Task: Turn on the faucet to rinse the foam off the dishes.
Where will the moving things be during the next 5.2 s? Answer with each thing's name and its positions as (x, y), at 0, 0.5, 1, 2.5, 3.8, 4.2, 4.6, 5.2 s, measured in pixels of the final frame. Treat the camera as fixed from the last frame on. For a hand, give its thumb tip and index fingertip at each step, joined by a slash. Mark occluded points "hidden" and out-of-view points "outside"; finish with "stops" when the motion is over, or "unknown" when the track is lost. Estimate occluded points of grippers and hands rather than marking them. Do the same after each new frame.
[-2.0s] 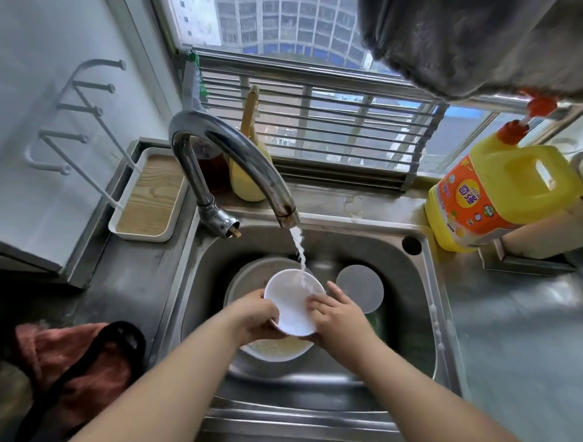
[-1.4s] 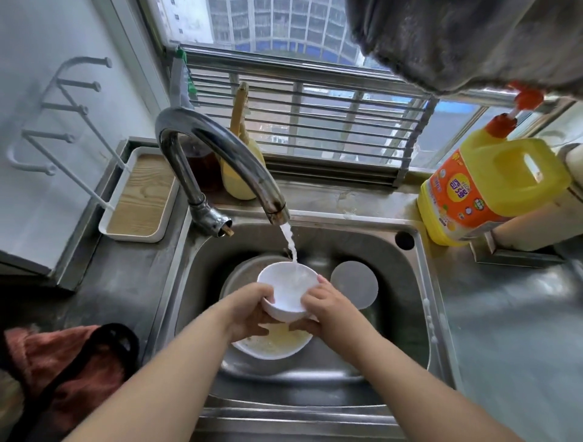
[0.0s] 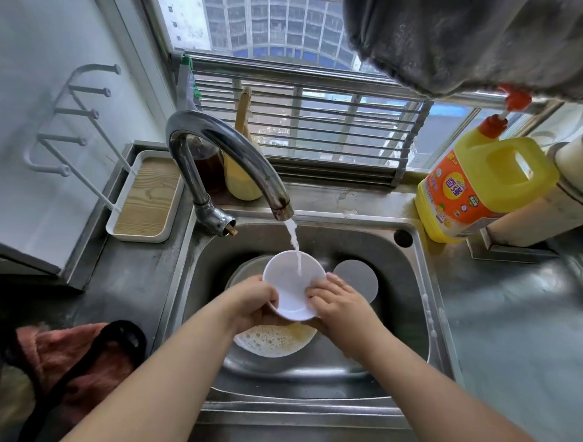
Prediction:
small white bowl: (294, 285) (291, 304) (363, 311) (485, 301) stops
small white bowl: (357, 280) (357, 280) (357, 280) (351, 278) (319, 270) (325, 323) (433, 291) (488, 293)
left hand: (271, 303)/(286, 286) (284, 275)/(285, 283) (330, 326)/(332, 318) (287, 312)/(293, 306) (287, 268)/(304, 271) (323, 298)/(324, 301) (384, 287)/(395, 291) (273, 320)/(277, 321)
right hand: (309, 315)/(312, 307) (288, 315)/(300, 313) (360, 309)/(363, 323) (348, 299)/(344, 294) (344, 255)/(328, 259) (356, 306)/(337, 308) (471, 322)/(476, 326) (488, 318)/(483, 328)

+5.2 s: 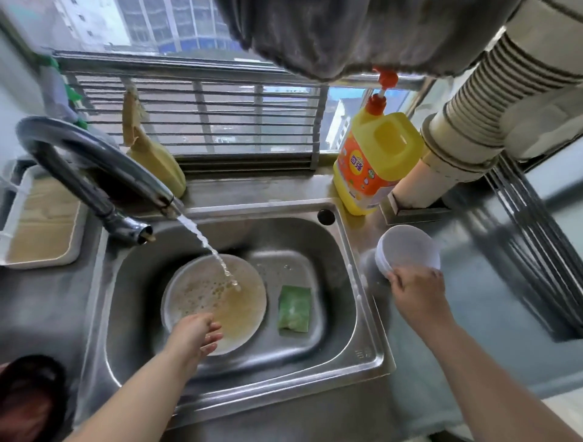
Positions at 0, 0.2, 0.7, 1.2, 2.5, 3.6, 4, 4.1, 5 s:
white plate: (215, 302) (215, 302) (216, 303) (217, 305) (206, 265) (238, 287) (255, 268) (257, 263) (240, 294)
left hand: (211, 318)/(215, 318) (199, 323)/(207, 323) (181, 333)/(172, 332) (177, 337)/(179, 333) (197, 305)/(182, 268) (213, 318)/(212, 299) (228, 319)/(229, 301) (220, 315)/(220, 293) (192, 342)/(199, 328)
right hand: (396, 274)/(395, 284) (317, 271)/(316, 252) (260, 313)/(270, 315) (258, 317)/(260, 324) (243, 304)/(241, 299) (253, 312)/(253, 301) (275, 292)/(276, 276) (278, 289)/(279, 276) (274, 301)/(271, 291)

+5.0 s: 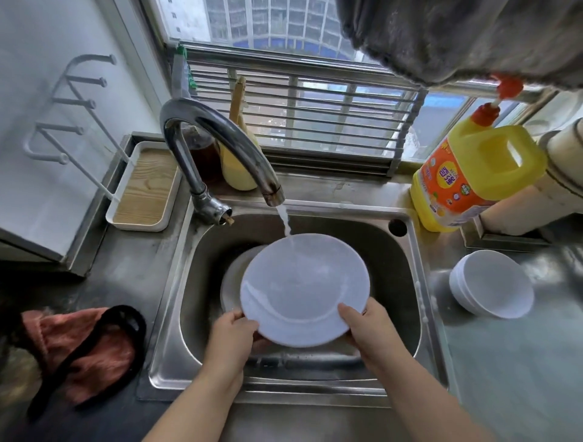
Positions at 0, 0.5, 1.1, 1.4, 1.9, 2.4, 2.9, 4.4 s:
white plate: (305, 290) (297, 287) (264, 279) (258, 287) (297, 276) (301, 266) (299, 274) (290, 262)
left hand: (255, 325)/(264, 313) (263, 266)/(278, 270) (223, 297)/(229, 291) (219, 311)/(226, 307) (258, 286)/(266, 282) (268, 276)/(274, 270) (255, 275)/(267, 275) (235, 270)/(247, 267)
right hand: (338, 303)/(336, 293) (348, 312)/(321, 283) (322, 272)/(309, 271) (314, 278)/(302, 275) (292, 300)/(300, 282) (314, 286)/(316, 270) (322, 281)/(319, 274) (334, 261)/(324, 260)

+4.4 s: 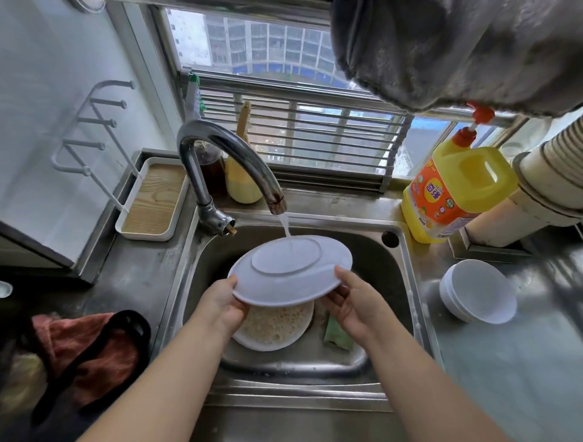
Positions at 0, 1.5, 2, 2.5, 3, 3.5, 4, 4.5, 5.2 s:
white plate: (290, 270) (294, 273) (284, 277) (288, 276) (303, 286) (304, 291) (289, 282) (298, 273) (288, 311)
left hand: (237, 277)/(248, 275) (241, 274)/(253, 273) (246, 277)/(254, 278) (246, 296)/(249, 281) (245, 297)/(258, 295) (268, 312)/(276, 291) (257, 297)/(257, 276) (280, 306)/(278, 285) (239, 311)/(243, 306)
right hand: (331, 268)/(322, 268) (326, 260)/(318, 262) (315, 283)/(311, 276) (333, 294)/(326, 279) (349, 261)/(343, 275) (316, 346)/(299, 326) (338, 306)/(323, 286) (330, 323)/(314, 294) (346, 321)/(335, 323)

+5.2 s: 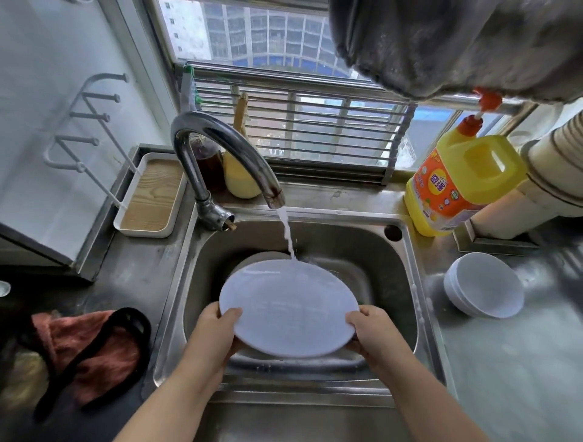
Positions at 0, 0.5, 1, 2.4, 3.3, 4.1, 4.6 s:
white plate: (289, 307) (340, 275) (306, 252) (448, 297) (444, 282) (498, 292) (498, 292)
white plate: (257, 258) (257, 258) (257, 258) (257, 258) (257, 258) (268, 295) (269, 297)
left hand: (239, 307)/(244, 302) (274, 301)/(289, 287) (256, 263)/(258, 236) (423, 289)/(431, 280) (425, 268)/(424, 270) (235, 316)/(227, 317) (234, 317)/(231, 318)
right hand: (348, 317)/(337, 318) (391, 290)/(389, 281) (345, 285)/(345, 274) (565, 367)/(563, 351) (566, 338)/(580, 335) (309, 311)/(313, 315) (301, 313)/(310, 322)

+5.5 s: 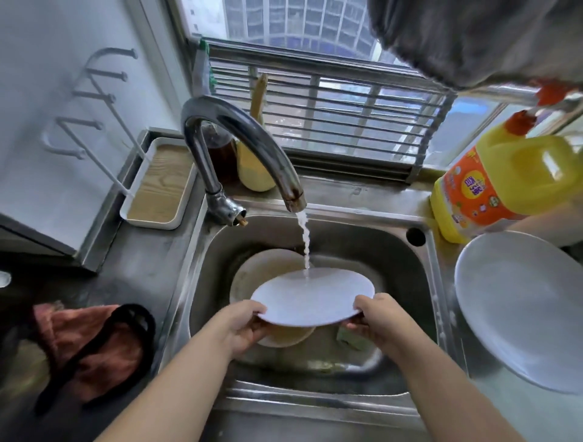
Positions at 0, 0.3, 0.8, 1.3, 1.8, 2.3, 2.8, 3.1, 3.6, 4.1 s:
white plate: (312, 296) (312, 273) (274, 275) (273, 290) (276, 283) (281, 262) (285, 247) (332, 250) (357, 281) (299, 305)
left hand: (264, 313)/(266, 310) (267, 293)/(259, 264) (241, 286)/(238, 255) (231, 312)/(232, 279) (252, 311)/(251, 284) (251, 283)/(248, 257) (255, 269)/(249, 246) (308, 287)/(306, 266) (311, 299)/(312, 275) (260, 322)/(261, 294)
right hand: (355, 308)/(347, 306) (351, 309)/(347, 298) (320, 302)/(309, 303) (323, 299)/(319, 303) (309, 291)/(313, 284) (328, 273)/(323, 266) (319, 282)/(328, 262) (369, 281)/(362, 279) (388, 298)/(388, 295) (341, 325)/(335, 310)

